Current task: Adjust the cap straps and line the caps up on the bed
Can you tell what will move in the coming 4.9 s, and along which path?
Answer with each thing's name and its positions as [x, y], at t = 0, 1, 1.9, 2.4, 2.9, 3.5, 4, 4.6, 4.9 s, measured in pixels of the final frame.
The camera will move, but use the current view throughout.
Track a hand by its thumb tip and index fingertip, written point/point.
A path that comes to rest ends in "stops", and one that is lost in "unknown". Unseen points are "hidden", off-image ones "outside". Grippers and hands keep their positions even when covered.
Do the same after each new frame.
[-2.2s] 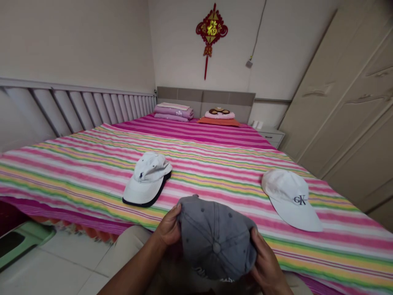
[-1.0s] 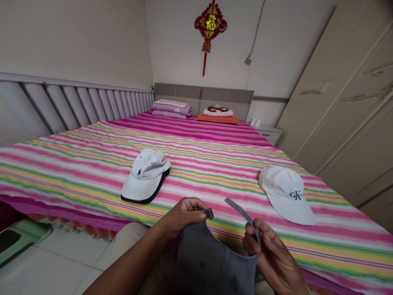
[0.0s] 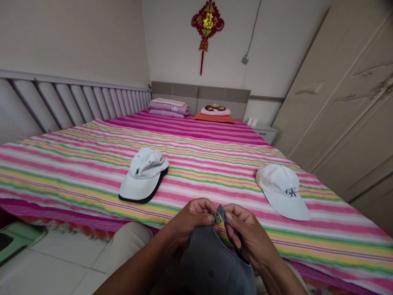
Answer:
gray cap with Always lettering: [215, 262] [216, 266] [215, 265] [216, 262] [212, 263] [216, 262] [216, 266] [218, 272] [219, 274]
left hand: [215, 219]/[215, 213] [218, 221]/[216, 216] [214, 224]/[213, 217] [214, 217]/[213, 224] [218, 234]/[219, 234] [217, 228]/[220, 223] [217, 236]/[225, 233] [219, 242]/[226, 237] [220, 242]/[225, 239]
right hand: [225, 210]/[222, 218] [221, 220]/[219, 226] [223, 225]/[225, 222] [215, 227]/[218, 223] [220, 218]/[225, 225] [228, 219]/[224, 217] [228, 213]/[223, 217] [223, 229]/[224, 230] [222, 237]/[224, 235]

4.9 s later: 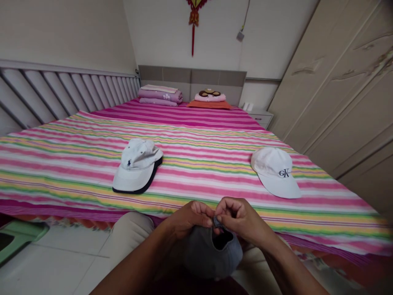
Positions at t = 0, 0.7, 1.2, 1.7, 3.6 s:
gray cap with Always lettering: [212, 253] [211, 253] [204, 249] [203, 248] [206, 221]
left hand: [213, 225]/[219, 221] [213, 224]/[218, 222] [211, 220]/[214, 216] [210, 214]/[213, 213] [181, 177]/[182, 185]
right hand: [215, 220]/[217, 218] [219, 211]/[218, 210] [213, 219]/[204, 215] [216, 221]/[206, 214] [233, 212]/[227, 213]

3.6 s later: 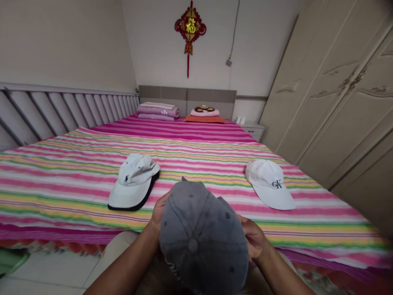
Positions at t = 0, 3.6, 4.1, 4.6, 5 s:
gray cap with Always lettering: [203, 236] [215, 227] [210, 226] [216, 227] [219, 228]
right hand: [228, 226]/[223, 227] [237, 212]/[228, 212] [235, 209]/[220, 208] [236, 207]/[225, 207] [237, 205]/[227, 210]

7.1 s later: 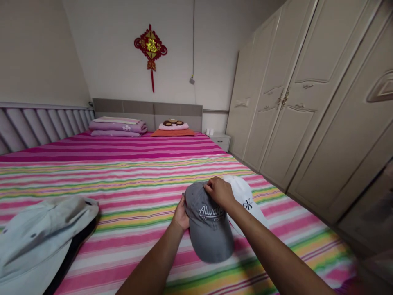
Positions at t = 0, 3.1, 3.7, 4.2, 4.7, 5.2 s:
gray cap with Always lettering: [208, 220] [181, 252] stops
white cap with polo logo: [42, 242] [45, 249] [82, 219] [143, 293] [159, 294] outside
left hand: [187, 193]/[198, 194] outside outside/[20, 283] outside outside outside

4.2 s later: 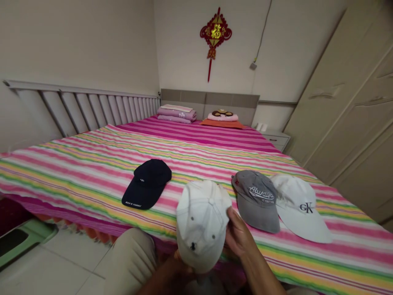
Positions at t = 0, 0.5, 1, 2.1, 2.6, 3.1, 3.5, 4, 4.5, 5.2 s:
white cap with polo logo: [202, 225] [211, 232] [211, 248] [208, 260] [204, 270] [203, 270] [207, 273] [201, 273] [191, 276] [192, 275]
left hand: [192, 275]/[197, 249] [182, 224]/[193, 228] [175, 220]/[182, 218] [183, 218]/[190, 215] [190, 221]/[196, 209] [195, 221]/[201, 209] [206, 233]/[214, 218] [211, 232]/[211, 219] [200, 223]/[207, 219] [203, 225]/[207, 217]
right hand: [229, 206]/[219, 201] [236, 222]/[227, 215] [242, 227]/[238, 220] [248, 248]/[235, 233] [258, 245]/[246, 242] [275, 255]/[260, 224] [215, 227]/[218, 226] [228, 222]/[226, 228] [221, 221]/[226, 235] [219, 224]/[227, 239]

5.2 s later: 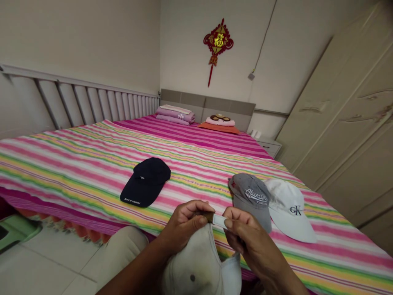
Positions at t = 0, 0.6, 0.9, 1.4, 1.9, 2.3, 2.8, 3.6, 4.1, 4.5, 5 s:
left hand: [208, 219]/[211, 213] [211, 223]/[218, 218] [214, 226]/[220, 222] [215, 225]/[221, 221] [214, 223]/[222, 212] [216, 231]/[225, 213] [213, 232]/[215, 212] [216, 233]/[211, 199] [214, 231]/[209, 195] [212, 229]/[209, 201] [213, 226]/[207, 190]
right hand: [223, 218]/[230, 232] [221, 220]/[228, 234] [224, 220]/[230, 233] [223, 223]/[231, 236] [225, 220]/[229, 232] [224, 222]/[229, 234] [223, 225]/[222, 234] [217, 226]/[220, 239] [217, 222]/[220, 238] [216, 220]/[218, 234] [217, 217]/[220, 229]

